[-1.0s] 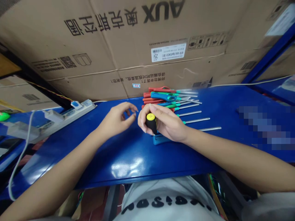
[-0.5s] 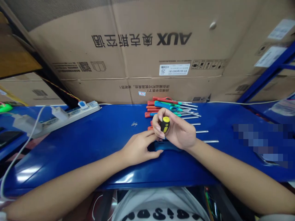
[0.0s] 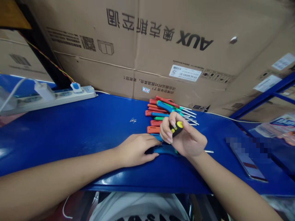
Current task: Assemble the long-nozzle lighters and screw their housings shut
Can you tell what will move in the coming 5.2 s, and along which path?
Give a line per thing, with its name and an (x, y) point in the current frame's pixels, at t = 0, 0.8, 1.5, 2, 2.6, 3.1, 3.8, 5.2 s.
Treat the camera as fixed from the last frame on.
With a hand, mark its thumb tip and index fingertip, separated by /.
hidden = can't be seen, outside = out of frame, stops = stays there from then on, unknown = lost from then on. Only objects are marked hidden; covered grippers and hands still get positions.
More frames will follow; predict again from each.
black and yellow screwdriver: (176, 129) (179, 131) (180, 130) (179, 130) (183, 134) (181, 135) (182, 136) (178, 131)
right hand: (183, 121)/(175, 127) (187, 119)/(178, 128) (182, 116)/(177, 134) (182, 117)/(176, 132) (191, 129)/(183, 133) (186, 128)/(181, 136) (189, 125)/(179, 130) (184, 119)/(175, 130)

